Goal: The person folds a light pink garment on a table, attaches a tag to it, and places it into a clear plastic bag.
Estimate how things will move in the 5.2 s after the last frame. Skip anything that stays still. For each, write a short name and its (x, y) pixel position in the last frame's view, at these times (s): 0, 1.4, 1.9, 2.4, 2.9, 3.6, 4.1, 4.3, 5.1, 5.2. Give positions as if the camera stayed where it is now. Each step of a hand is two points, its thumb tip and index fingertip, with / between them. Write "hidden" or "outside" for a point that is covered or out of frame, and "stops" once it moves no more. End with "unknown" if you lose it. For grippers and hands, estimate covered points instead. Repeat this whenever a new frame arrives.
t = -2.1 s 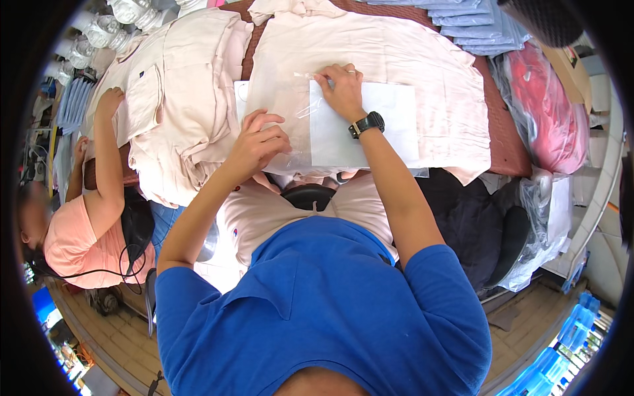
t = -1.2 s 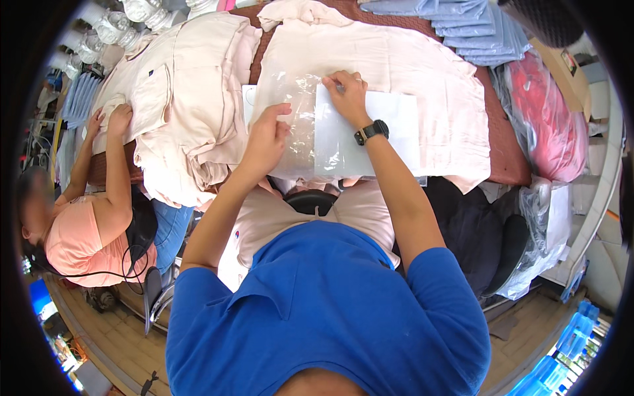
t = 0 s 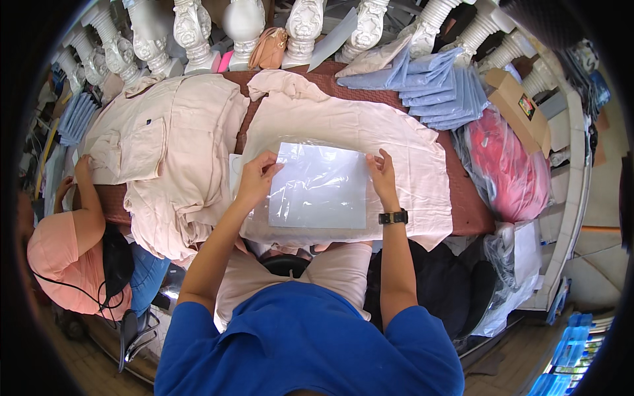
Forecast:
clear plastic bag: (319, 188) (415, 171) (414, 34) (411, 35) (400, 38) (394, 46) (386, 53) stops
white cardboard folding sheet: (319, 186) (279, 166) (287, 166) (287, 167) (290, 165) (291, 165) (291, 166) (295, 133) (284, 171) (286, 171)
left hand: (282, 164)/(279, 164) (238, 158)/(232, 144) (251, 170)/(248, 158) (253, 172)/(250, 160) (254, 171)/(251, 161) (254, 173)/(251, 163) (252, 167)/(246, 156) (257, 128)/(244, 116) (241, 181)/(245, 165) (243, 178)/(245, 162)
right hand: (367, 155)/(378, 147) (447, 148)/(437, 123) (447, 47)/(455, 37) (440, 44)/(440, 45) (427, 29)/(423, 16) (411, 36)/(415, 28) (358, 91)/(368, 66) (337, 115)/(337, 83) (313, 205)/(292, 190) (313, 203)/(293, 188)

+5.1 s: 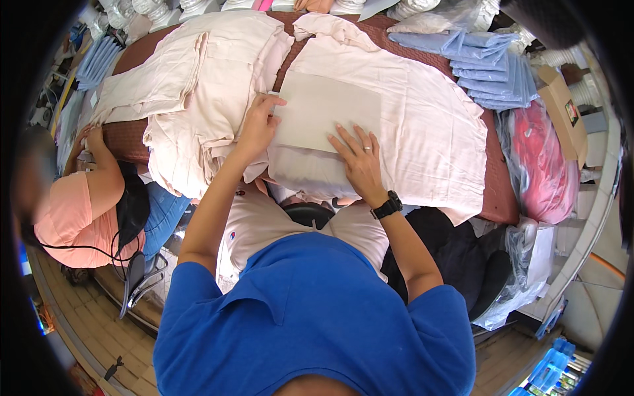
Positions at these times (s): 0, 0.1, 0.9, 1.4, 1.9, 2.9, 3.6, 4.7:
white cardboard folding sheet: (328, 114) (330, 114) (328, 113) (328, 113) (329, 113) (340, 84) stops
left hand: (278, 119)/(284, 103) (280, 116)/(285, 100) (278, 118)/(284, 102) (321, 121)/(326, 102) (323, 123)/(328, 104) (323, 123)/(330, 104) (323, 123)/(331, 104) (310, 119)/(325, 105)
right hand: (352, 155)/(333, 135) (353, 153)/(334, 133) (345, 159)/(333, 139) (343, 160)/(333, 139) (344, 153)/(343, 133) (345, 152)/(346, 133) (333, 195)/(337, 187) (326, 210)/(327, 202)

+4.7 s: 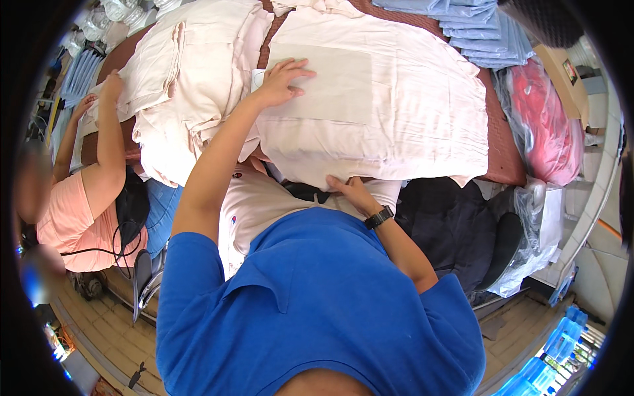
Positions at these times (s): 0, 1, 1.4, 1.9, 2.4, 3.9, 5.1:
light pink shirt: (376, 97) (378, 83) (380, 83) (386, 84) (385, 84) (374, 76) (378, 78)
left hand: (299, 92)/(314, 75) (294, 65)/(296, 67) (297, 79)/(289, 66) (296, 78)/(290, 67) (293, 74)/(287, 71) (288, 68)/(281, 69) (286, 85)/(286, 77)
right hand: (327, 181)/(327, 174) (352, 51)/(338, 54) (423, 165)/(429, 166) (468, 173)/(462, 170) (496, 127)/(492, 128) (325, 154)/(324, 123) (427, 109)/(434, 102)

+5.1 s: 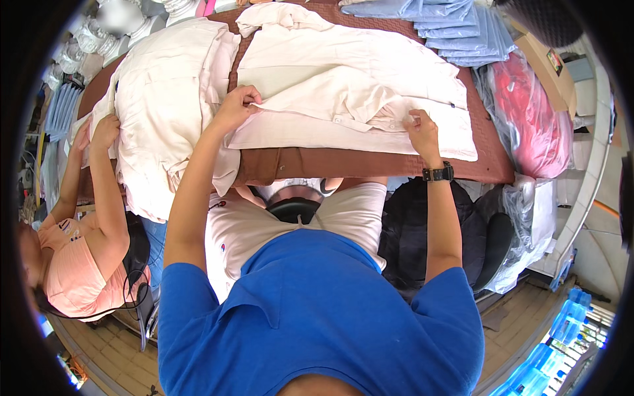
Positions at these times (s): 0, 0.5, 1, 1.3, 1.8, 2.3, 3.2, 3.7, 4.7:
light pink shirt: (352, 92) (348, 92) (339, 87) (336, 88) (334, 88) (343, 105) (362, 107) (353, 107) (347, 103)
left hand: (259, 110)/(258, 102) (256, 108)/(256, 103) (285, 94)/(277, 72) (294, 93)/(283, 73) (279, 92)/(277, 74) (283, 94)/(277, 80) (282, 95)/(276, 78) (281, 96)/(276, 78) (254, 91)/(256, 71)
right hand: (405, 119)/(412, 110) (388, 107)/(394, 91) (311, 38)/(321, 22) (295, 21)/(318, 3) (297, 32)/(302, 21) (438, 67)/(443, 63) (474, 118)/(480, 113) (461, 108)/(463, 101) (275, 81)/(276, 77)

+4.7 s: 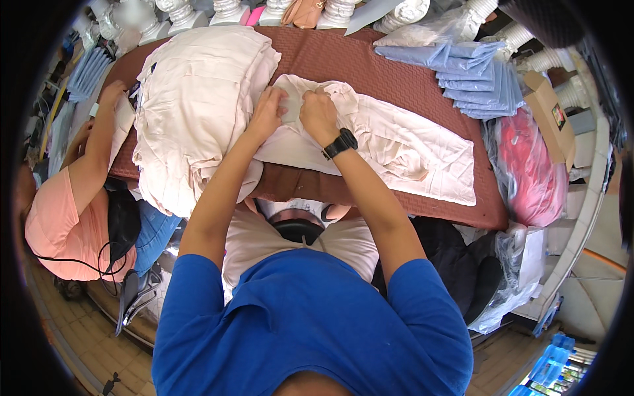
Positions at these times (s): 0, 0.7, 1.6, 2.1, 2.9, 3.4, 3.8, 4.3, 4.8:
left hand: (283, 109)/(290, 92) (286, 110)/(284, 72) (271, 99)/(275, 90) (284, 97)/(288, 83) (290, 102)/(281, 99) (346, 136)/(352, 110) (388, 183)/(403, 153) (389, 171)/(399, 150) (365, 141)/(370, 116)
right hand: (306, 105)/(308, 101) (326, 119)/(331, 116) (335, 243)/(328, 234) (340, 247)/(332, 237) (426, 146)/(438, 140) (456, 155)/(463, 148) (465, 178)/(471, 186) (473, 181)/(481, 183) (440, 164)/(440, 153)

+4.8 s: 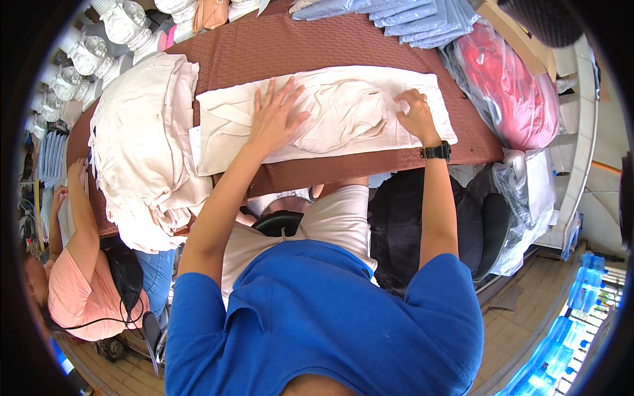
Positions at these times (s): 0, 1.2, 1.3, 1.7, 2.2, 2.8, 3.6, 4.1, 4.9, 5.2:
left hand: (308, 114)/(304, 87) (341, 121)/(342, 93) (341, 121)/(341, 94) (291, 94)/(284, 76) (208, 88)/(207, 83) (261, 84)/(258, 67) (393, 118)/(392, 109) (408, 136)/(408, 111) (383, 110)/(383, 96) (365, 78)/(345, 73)
right hand: (404, 109)/(401, 98) (448, 118)/(457, 119) (444, 113)/(454, 111) (352, 92)/(361, 70) (345, 95)/(356, 70) (422, 88)/(429, 78) (418, 122)/(417, 117) (435, 113)/(446, 111) (437, 95)/(445, 87) (404, 78)/(402, 75)

